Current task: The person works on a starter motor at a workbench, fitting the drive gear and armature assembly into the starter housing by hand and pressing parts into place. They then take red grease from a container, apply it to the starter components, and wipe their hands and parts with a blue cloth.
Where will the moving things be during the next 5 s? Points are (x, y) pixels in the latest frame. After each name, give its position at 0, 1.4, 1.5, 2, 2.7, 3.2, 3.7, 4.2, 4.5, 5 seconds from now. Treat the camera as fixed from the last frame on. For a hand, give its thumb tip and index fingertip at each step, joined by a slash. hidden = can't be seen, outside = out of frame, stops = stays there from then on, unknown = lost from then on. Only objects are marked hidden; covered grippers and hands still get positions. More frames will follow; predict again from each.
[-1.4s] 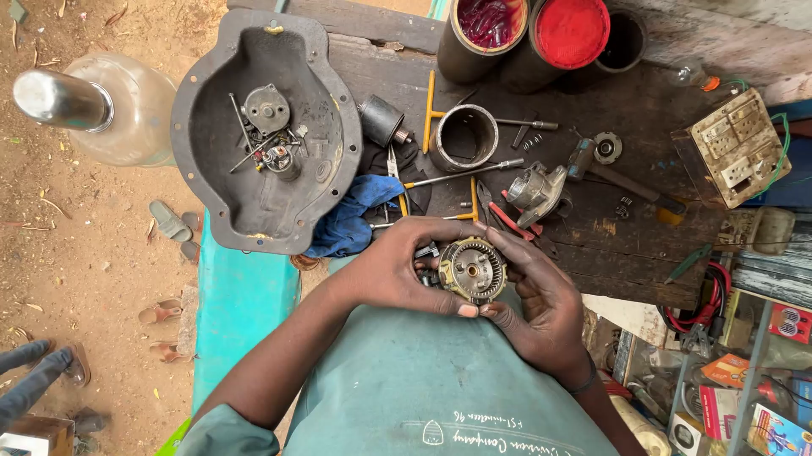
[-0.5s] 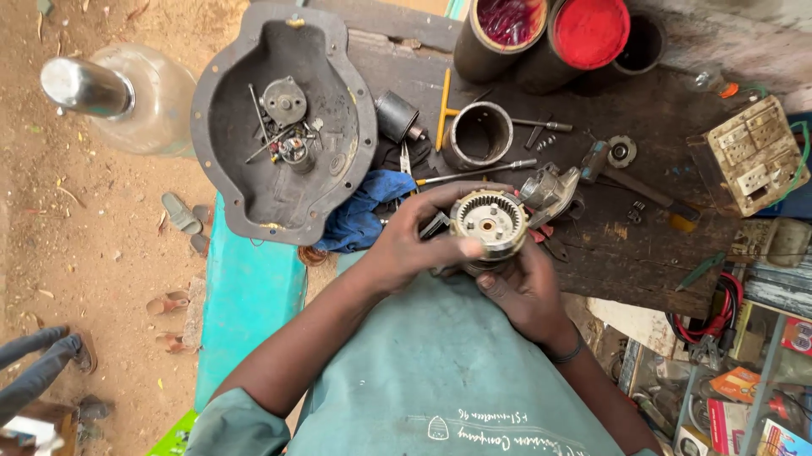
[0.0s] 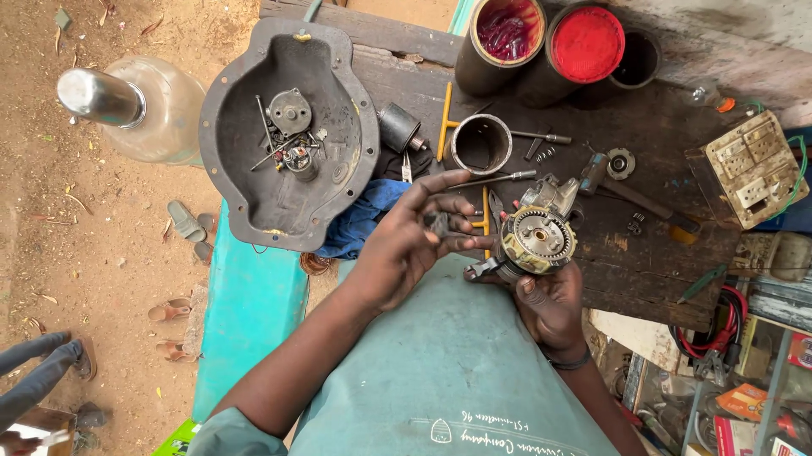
drive gear assembly with toothed ring: (537, 241) (530, 230) (523, 229) (481, 227) (492, 229) (489, 203) (479, 180) (491, 201) (481, 201) (379, 215)
left hand: (433, 238)/(462, 176) (472, 238)/(467, 196) (439, 210)/(456, 188) (488, 267)/(472, 224) (496, 277)/(485, 202) (499, 246)/(488, 185) (491, 223)/(468, 169) (505, 256)/(485, 175) (492, 245)/(474, 177) (400, 244)/(361, 199)
right hand: (524, 276)/(519, 229) (519, 262)/(508, 214) (515, 260)/(515, 211) (476, 266)/(489, 211) (486, 269)/(506, 211) (493, 255)/(496, 207) (486, 242)/(507, 190) (477, 257)/(501, 188) (480, 249)/(500, 185) (532, 221)/(579, 185)

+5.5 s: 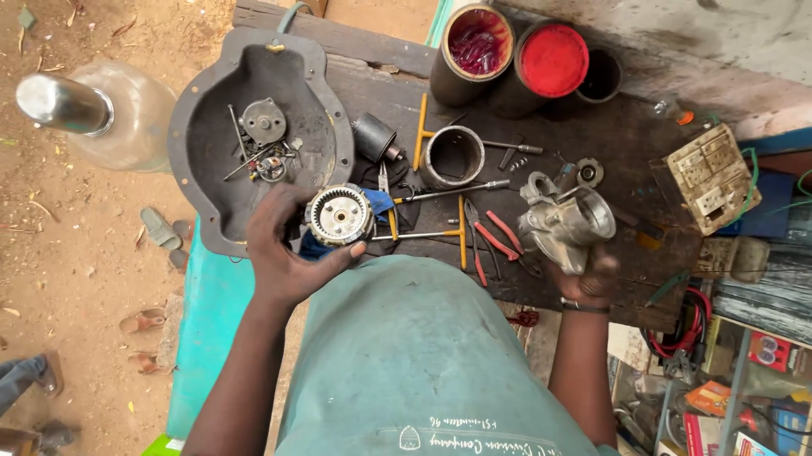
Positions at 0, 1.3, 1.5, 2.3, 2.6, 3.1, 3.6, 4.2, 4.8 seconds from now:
drive gear assembly with toothed ring: (340, 215) (371, 212) (376, 211) (305, 228) (333, 206) (435, 165) (439, 150) (465, 159) (462, 164)
cast aluminium starter housing: (567, 222) (450, 146) (446, 141) (415, 223) stops
left hand: (359, 244)/(322, 204) (388, 244)/(357, 194) (394, 243)/(366, 192) (329, 253)/(292, 216) (358, 233)/(318, 200) (452, 224)/(419, 153) (459, 195)/(415, 130) (486, 214)/(446, 142) (479, 213)/(442, 139)
right hand: (586, 257)/(570, 207) (462, 191)/(475, 121) (458, 173)/(476, 118) (416, 197)/(415, 190) (424, 215)/(413, 207) (457, 227)/(430, 177) (495, 230)/(518, 168) (489, 200)/(511, 180) (475, 247)/(542, 198)

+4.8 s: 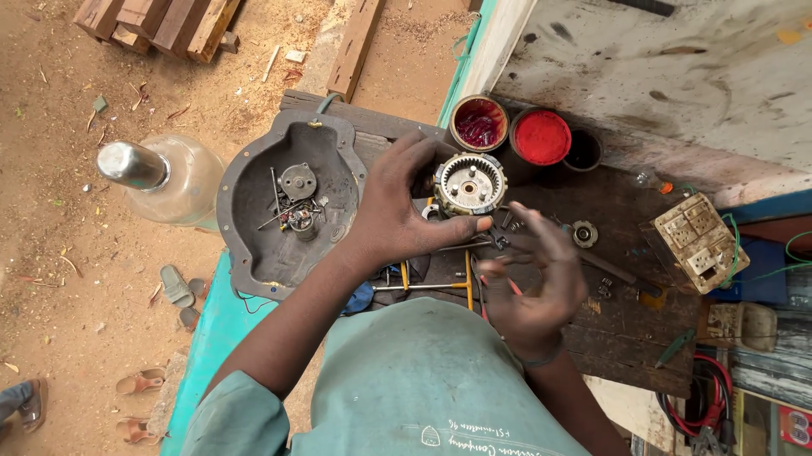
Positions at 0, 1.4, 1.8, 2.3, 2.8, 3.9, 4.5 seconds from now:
drive gear assembly with toothed ring: (469, 185) (473, 190) (469, 185) (475, 192) (476, 201) (510, 279) (537, 262)
left hand: (482, 224)/(454, 166) (484, 230)/(459, 169) (482, 224)/(451, 166) (485, 234)/(462, 171) (485, 243)/(464, 177) (478, 318)/(514, 240) (373, 256)/(387, 248)
right hand: (479, 258)/(533, 215) (493, 262)/(520, 243) (519, 258)/(536, 252) (539, 245)/(540, 248) (551, 265)/(534, 237) (519, 326)/(488, 251) (521, 289)/(540, 233)

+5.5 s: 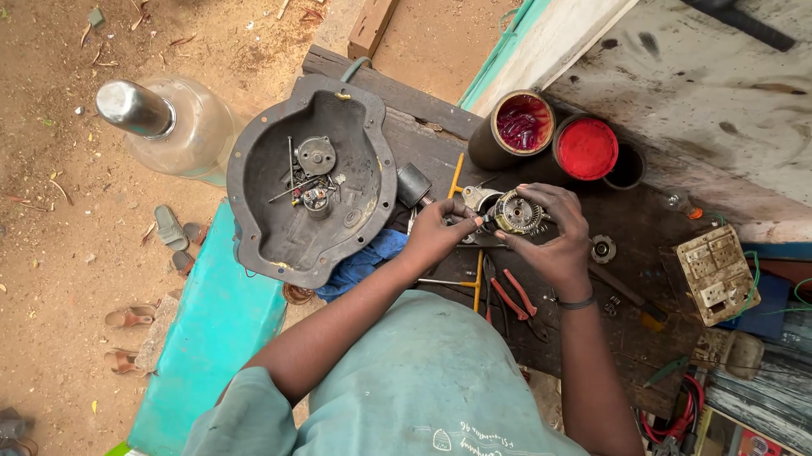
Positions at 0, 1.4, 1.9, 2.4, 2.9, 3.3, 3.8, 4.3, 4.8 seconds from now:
drive gear assembly with toothed ring: (518, 213) (503, 211) (500, 214) (501, 215) (500, 216) stops
left hand: (478, 221)/(472, 218) (468, 218)/(457, 224) (466, 223)/(447, 228) (484, 225)/(470, 203) (490, 240)/(489, 198) (495, 241)/(490, 195) (486, 240)/(483, 200) stops
right hand: (497, 236)/(519, 190) (490, 232)/(507, 185) (486, 237)/(501, 188) (490, 244)/(500, 185) (497, 248)/(505, 176) (493, 242)/(503, 191) (504, 236)/(491, 196) stops

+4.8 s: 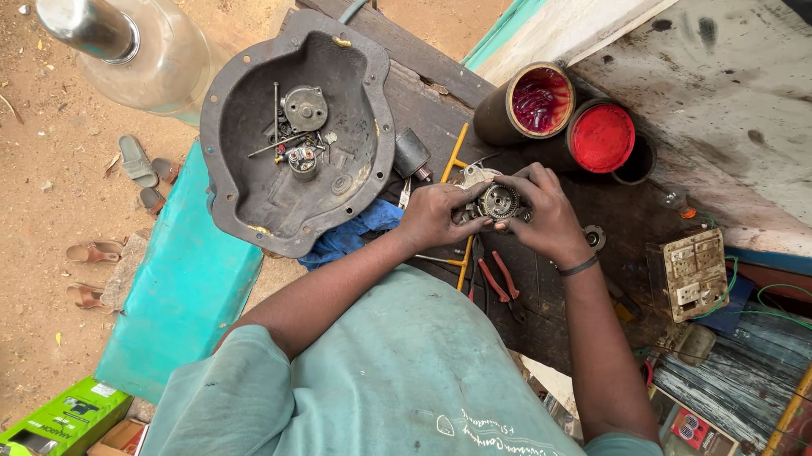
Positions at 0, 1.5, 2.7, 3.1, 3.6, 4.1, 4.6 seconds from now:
left hand: (487, 224)/(490, 178) (447, 206)/(439, 173) (447, 200)/(464, 182) (460, 213)/(477, 182) (427, 193)/(428, 157) (453, 204)/(462, 177) (452, 213)/(464, 185)

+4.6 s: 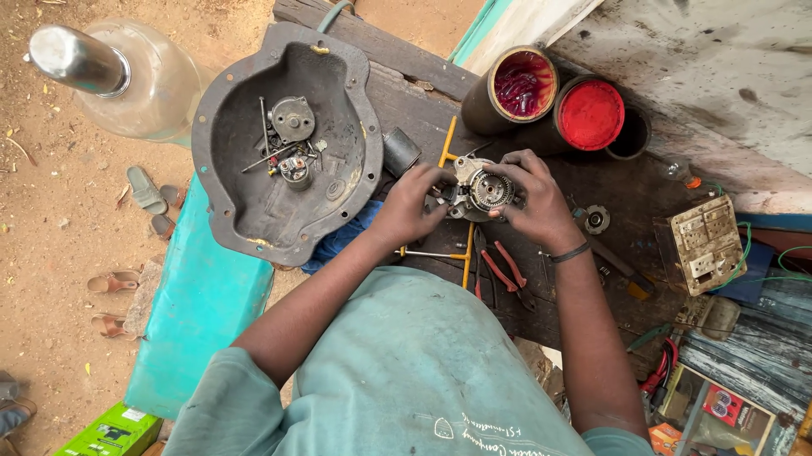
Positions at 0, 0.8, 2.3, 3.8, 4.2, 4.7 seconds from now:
left hand: (445, 207)/(454, 178) (458, 204)/(457, 173) (450, 198)/(463, 173) (460, 205)/(455, 173) stops

